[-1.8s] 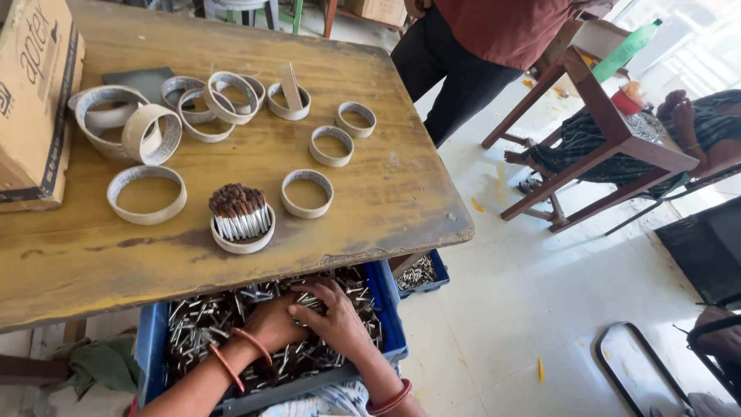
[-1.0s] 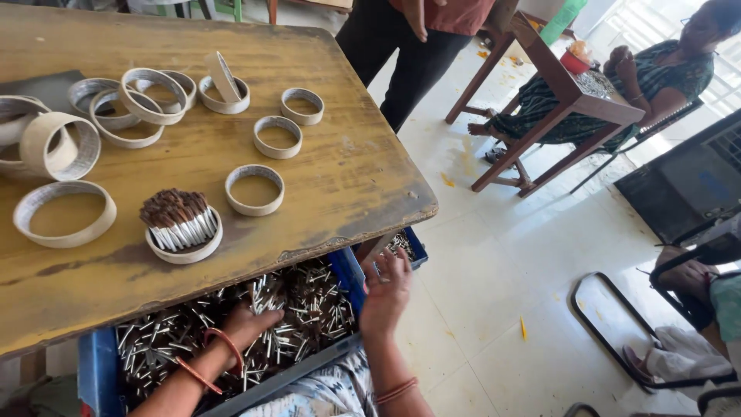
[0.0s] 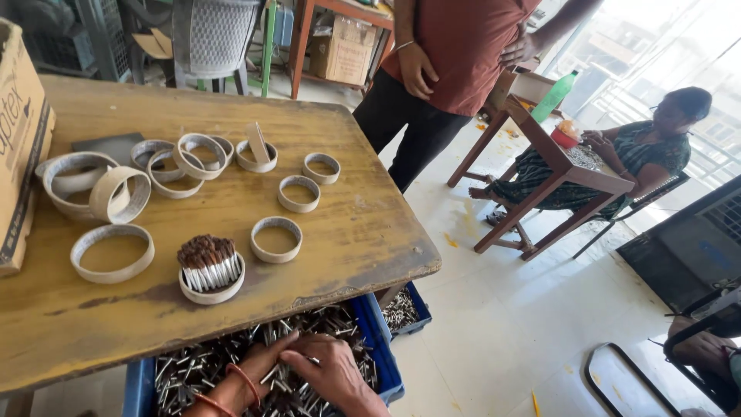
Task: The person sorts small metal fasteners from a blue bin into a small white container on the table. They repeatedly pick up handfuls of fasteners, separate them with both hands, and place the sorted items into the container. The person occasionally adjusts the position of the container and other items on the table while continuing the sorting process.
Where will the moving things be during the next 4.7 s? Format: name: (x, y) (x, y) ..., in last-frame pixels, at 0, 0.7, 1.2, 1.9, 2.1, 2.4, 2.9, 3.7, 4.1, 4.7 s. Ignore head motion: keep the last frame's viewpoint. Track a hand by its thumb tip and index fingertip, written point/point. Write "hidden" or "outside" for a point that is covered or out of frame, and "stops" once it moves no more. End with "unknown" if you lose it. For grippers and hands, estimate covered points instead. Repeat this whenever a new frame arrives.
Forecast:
bunch of metal-ferrule brush tips: (281, 361) (274, 347) (273, 342) (278, 333) (292, 353) (282, 349) (288, 340) (285, 337) (280, 346) (290, 339)
left hand: (290, 325)/(300, 337) (288, 370)/(292, 353) (287, 343)/(288, 345) (291, 343)/(294, 337) (301, 363)/(300, 337) (294, 331)/(301, 338) (301, 356)/(299, 339) (301, 353)/(298, 336) (296, 356)/(296, 344) (304, 333)/(308, 329)
right hand: (294, 348)/(293, 336) (283, 353)/(275, 340) (286, 355)/(284, 344) (287, 338)/(285, 332) (282, 352)/(282, 334) (302, 335)/(302, 326) (298, 343)/(291, 332) (298, 337)/(291, 331) (291, 348)/(298, 336) (292, 357)/(292, 347)

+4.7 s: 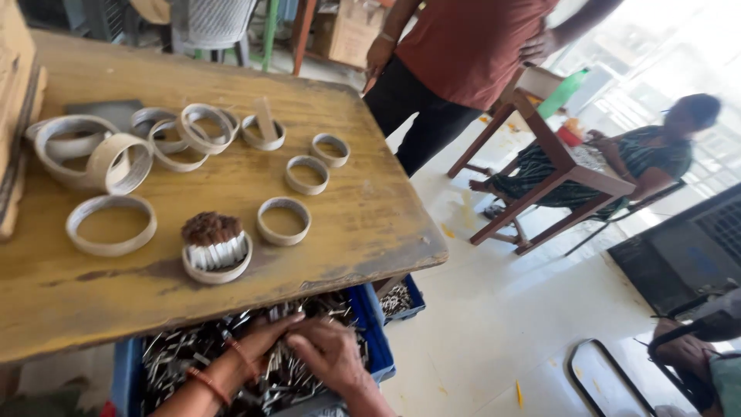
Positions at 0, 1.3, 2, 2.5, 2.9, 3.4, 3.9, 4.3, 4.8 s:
bunch of metal-ferrule brush tips: (286, 324) (277, 327) (275, 335) (279, 327) (280, 340) (270, 333) (285, 330) (283, 320) (276, 324)
left hand: (299, 319)/(302, 315) (295, 322)/(299, 318) (291, 317)/(297, 316) (297, 339)/(295, 323) (297, 329)/(304, 323) (272, 312)/(282, 314) (296, 346)/(296, 321) (296, 333)/(293, 322) (291, 348)/(289, 328)
right hand: (290, 344)/(290, 333) (288, 335)/(287, 324) (277, 350)/(281, 326) (299, 333)/(296, 323) (264, 355)/(273, 306) (285, 353)/(277, 340) (282, 338)/(287, 314) (317, 323)/(313, 308) (294, 334)/(295, 324)

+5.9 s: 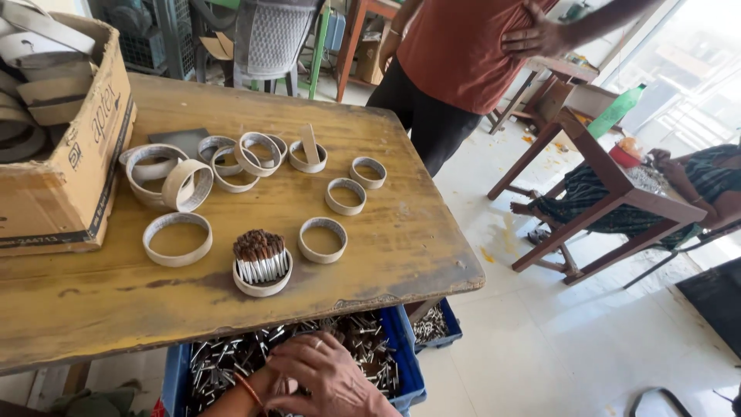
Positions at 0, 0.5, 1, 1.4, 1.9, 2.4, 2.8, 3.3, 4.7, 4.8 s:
bunch of metal-ferrule brush tips: (286, 368) (315, 339) (321, 339) (324, 354) (321, 346) (325, 350) (328, 353) (324, 342) (327, 346) (331, 348)
left hand: (319, 346)/(327, 349) (325, 323)/(329, 323) (328, 317)/(337, 318) (337, 365)/(346, 352) (335, 331)/(338, 329) (339, 338)/(345, 334) (343, 347)/(350, 338) (329, 320)/(340, 317) (339, 337)/(346, 333) (344, 339)/(350, 334)
right hand: (270, 409)/(273, 364) (310, 380)/(308, 338) (320, 358)/(322, 340) (309, 378)/(319, 317) (368, 341)/(354, 321) (326, 354)/(333, 332) (320, 368)/(322, 323) (341, 348)/(334, 337) (350, 334)/(350, 326) (354, 331)/(356, 321)

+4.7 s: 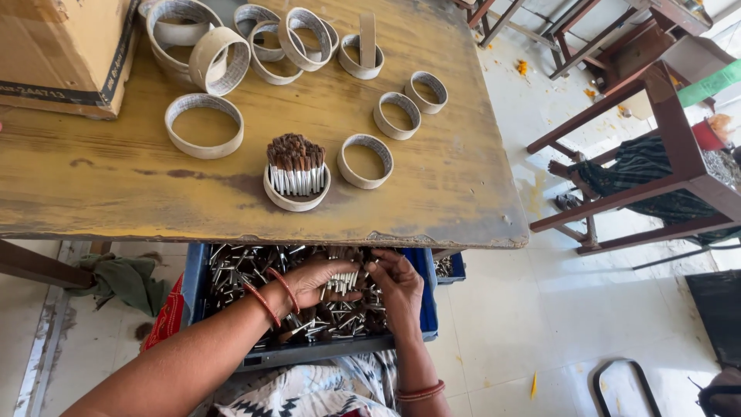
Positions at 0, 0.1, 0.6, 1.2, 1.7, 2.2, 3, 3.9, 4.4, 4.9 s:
bunch of metal-ferrule brush tips: (343, 272) (346, 276) (344, 271) (342, 286) (346, 289) (338, 260) (343, 278) (350, 273) (364, 274) (363, 275)
left hand: (356, 266)/(362, 263) (361, 269)/(367, 266) (352, 254)/(358, 251) (357, 283)/(366, 272) (361, 279)/(368, 278) (345, 248)/(351, 244) (348, 278)/(350, 267) (363, 273)/(367, 260) (363, 292)/(372, 255) (366, 296)/(373, 254)
right hand: (370, 267)/(371, 259) (374, 264)/(377, 255) (344, 294)/(337, 280) (338, 293)/(362, 247) (333, 300)/(344, 250) (343, 293)/(336, 277) (331, 302)/(335, 260) (373, 275)/(374, 266) (379, 266)/(377, 262) (367, 270)/(371, 260)

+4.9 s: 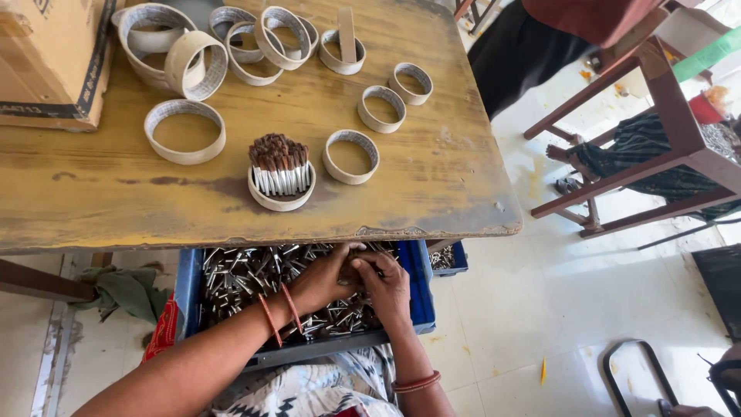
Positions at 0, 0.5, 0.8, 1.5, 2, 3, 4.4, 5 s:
bunch of metal-ferrule brush tips: (352, 268) (347, 261) (337, 277) (341, 272) (316, 208) (268, 158) hidden hidden
white ring container of brush tips: (281, 186) (281, 186) (281, 186) (281, 186) (268, 179) (270, 175) (291, 185) (291, 185)
left hand: (357, 288)/(361, 246) (356, 278)/(361, 247) (353, 280)/(362, 264) (349, 299)/(356, 270) (294, 246)/(260, 153) (265, 206)/(209, 103) (293, 294)/(300, 271) (347, 300)/(344, 274)
right hand: (356, 262)/(359, 252) (373, 255)/(371, 252) (325, 292)/(341, 251) (322, 306)/(335, 242) (307, 172)/(319, 179) (258, 158)/(267, 89) (351, 322)/(363, 335) (336, 293)/(338, 264)

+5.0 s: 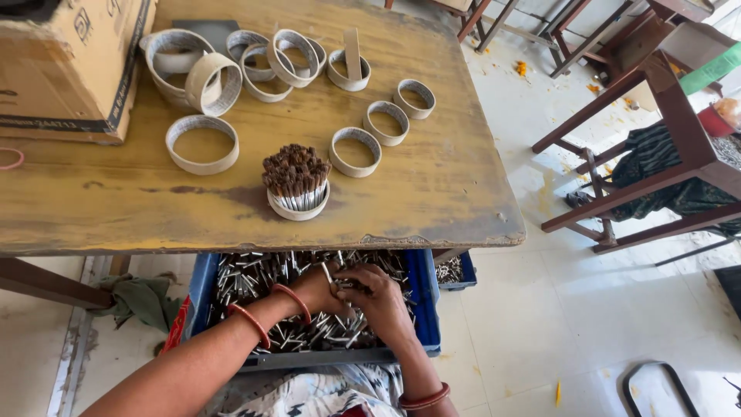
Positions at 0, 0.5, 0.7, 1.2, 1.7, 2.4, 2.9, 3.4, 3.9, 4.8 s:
bunch of metal-ferrule brush tips: (340, 281) (342, 268) (342, 282) (340, 266) (330, 277) (337, 267) (336, 274) (341, 273) (331, 274) (334, 279)
left hand: (352, 308)/(351, 283) (351, 287)/(343, 267) (349, 305)/(344, 263) (347, 279)/(349, 273) (344, 258)/(353, 269) (349, 260)/(354, 259) (346, 291)/(346, 281) (349, 294)/(349, 265) (342, 271)/(347, 267) (344, 258)/(354, 267)
right hand: (341, 299)/(344, 271) (356, 279)/(362, 264) (343, 286)/(343, 272) (359, 273)/(362, 261) (342, 284)/(343, 274) (330, 293)/(346, 258) (356, 276)/(356, 266) (355, 277)/(362, 261) (324, 297)/(338, 262) (330, 303)/(336, 284)

